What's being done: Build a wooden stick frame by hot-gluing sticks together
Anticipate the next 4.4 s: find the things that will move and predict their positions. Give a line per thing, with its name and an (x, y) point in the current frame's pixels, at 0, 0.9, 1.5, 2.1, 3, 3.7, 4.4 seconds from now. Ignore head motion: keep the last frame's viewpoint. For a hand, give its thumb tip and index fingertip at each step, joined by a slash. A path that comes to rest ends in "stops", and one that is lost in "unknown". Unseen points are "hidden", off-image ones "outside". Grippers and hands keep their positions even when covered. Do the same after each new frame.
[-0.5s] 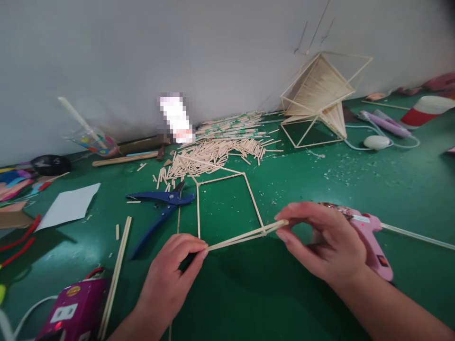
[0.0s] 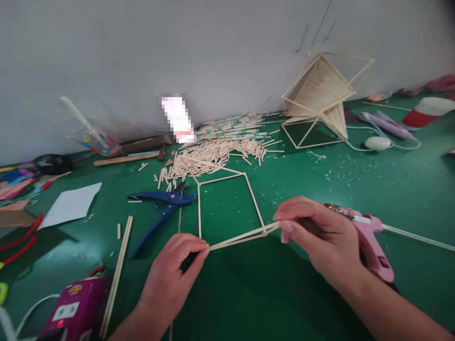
right hand: (283, 227)/(281, 222) (283, 229)/(286, 214) (282, 228)/(287, 220) (283, 226)/(288, 222) (285, 225)/(289, 224) (285, 227)/(279, 218) (284, 224)/(277, 222)

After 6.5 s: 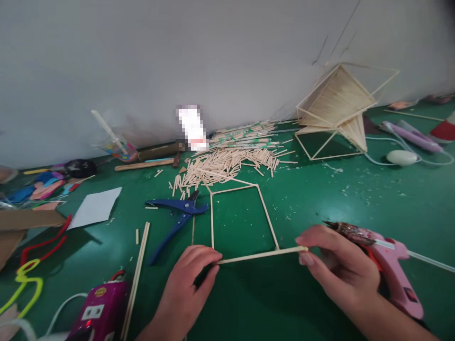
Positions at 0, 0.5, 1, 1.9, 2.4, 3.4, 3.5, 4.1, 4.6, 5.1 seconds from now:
open wooden stick frame with square base: (244, 225) (243, 224) (240, 226) (238, 231) (234, 233) (236, 242) (236, 242) (234, 237) stops
left hand: (216, 266)/(222, 260) (215, 268)/(221, 262) (210, 270)/(219, 263) (204, 279)/(214, 265) (209, 288)/(216, 262) (147, 130)/(146, 128) (160, 142)/(159, 139) (188, 193)/(188, 186) (189, 191)/(188, 183) (184, 185)/(183, 178)
right hand: (306, 255)/(302, 247) (302, 254)/(294, 249) (288, 255)/(282, 253) (285, 256)/(275, 257) (284, 257)/(275, 256) (286, 260)/(280, 257) stops

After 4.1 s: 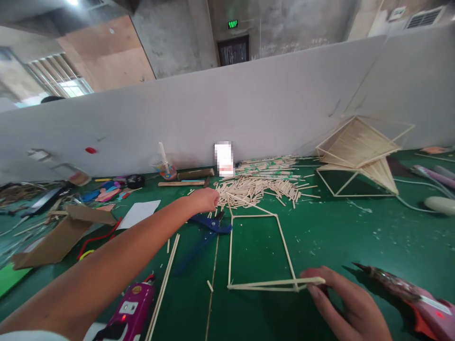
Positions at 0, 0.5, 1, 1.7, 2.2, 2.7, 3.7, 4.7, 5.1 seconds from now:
open wooden stick frame with square base: (261, 255) (263, 254) (263, 255) (263, 257) (263, 258) (264, 256) (267, 253) (271, 251) (272, 252)
long wooden stick: (161, 287) (161, 287) (161, 287) (161, 287) (161, 287) (161, 287) (159, 289) (167, 273) (172, 273)
right hand: (311, 289)/(304, 282) (312, 289)/(304, 282) (313, 291)/(305, 285) (317, 299)/(307, 287) (316, 299)/(307, 287) (315, 292)/(306, 285) (322, 281)/(315, 274) (323, 273)/(318, 267) (323, 270)/(321, 266)

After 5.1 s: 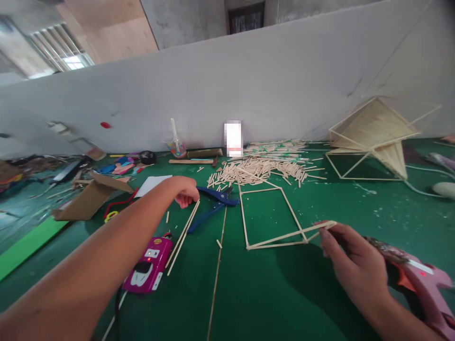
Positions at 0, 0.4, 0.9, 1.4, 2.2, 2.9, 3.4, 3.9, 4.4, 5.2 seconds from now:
open wooden stick frame with square base: (273, 219) (273, 218) (273, 215) (271, 210) (282, 206) (268, 227) (265, 221) (265, 221) (265, 221) (265, 217)
long wooden stick: (183, 233) (181, 236) hidden (226, 199) (241, 186) (249, 208) (257, 214) (256, 230) stops
left hand: (198, 202)/(194, 202) (206, 204)/(202, 203) (205, 142)/(205, 152) (212, 190)/(212, 188) (217, 184)/(213, 180) (212, 205)/(209, 200) (219, 217)/(217, 213) (225, 218)/(224, 214) (221, 221)/(221, 217) (215, 223)/(220, 213)
right hand: (319, 232)/(317, 230) (321, 231)/(319, 228) (322, 226)/(320, 223) (314, 248)/(311, 240) (302, 236)/(301, 235) (304, 240)/(298, 238) (307, 235)/(303, 234) (296, 259)/(291, 261) (294, 260)/(292, 262) (299, 255)/(295, 258)

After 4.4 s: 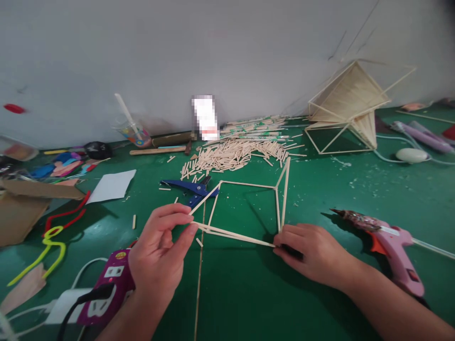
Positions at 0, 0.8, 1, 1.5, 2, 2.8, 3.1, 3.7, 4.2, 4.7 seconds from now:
left hand: (193, 226)/(190, 223) (184, 232)/(189, 218) (189, 230)/(191, 219) (191, 225)/(192, 218) (194, 224)/(195, 221) (195, 225)/(198, 223) (196, 225)/(199, 222) (196, 225)/(198, 224) (195, 225)/(197, 223) (191, 225)/(193, 223)
right hand: (279, 248)/(277, 250) (284, 242)/(280, 246) (283, 241)/(279, 246) (282, 241)/(279, 244) (283, 242)/(280, 245) (292, 247)/(282, 247) stops

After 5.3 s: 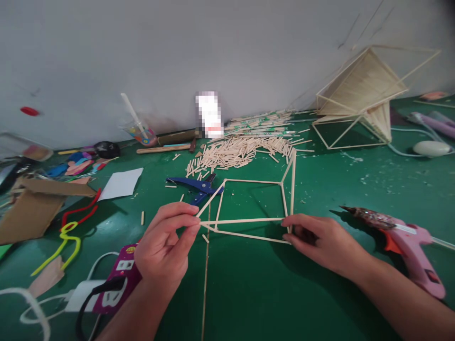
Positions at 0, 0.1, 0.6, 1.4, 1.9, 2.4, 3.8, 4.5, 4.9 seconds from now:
long wooden stick: (242, 221) (242, 219) (250, 235) (249, 235) stops
left hand: (194, 221)/(197, 224) (191, 220)/(195, 222) (203, 229)/(207, 229) (201, 228)/(204, 226) (201, 231)/(200, 218) (201, 226)/(202, 220) (201, 224)/(204, 223) stops
right hand: (289, 235)/(281, 227) (292, 232)/(287, 226) (296, 245)/(293, 245) (294, 243)/(293, 246) (290, 241)/(288, 244) (290, 242)/(286, 244) (300, 245)/(291, 244) (300, 245)/(289, 243) (302, 244)/(287, 241)

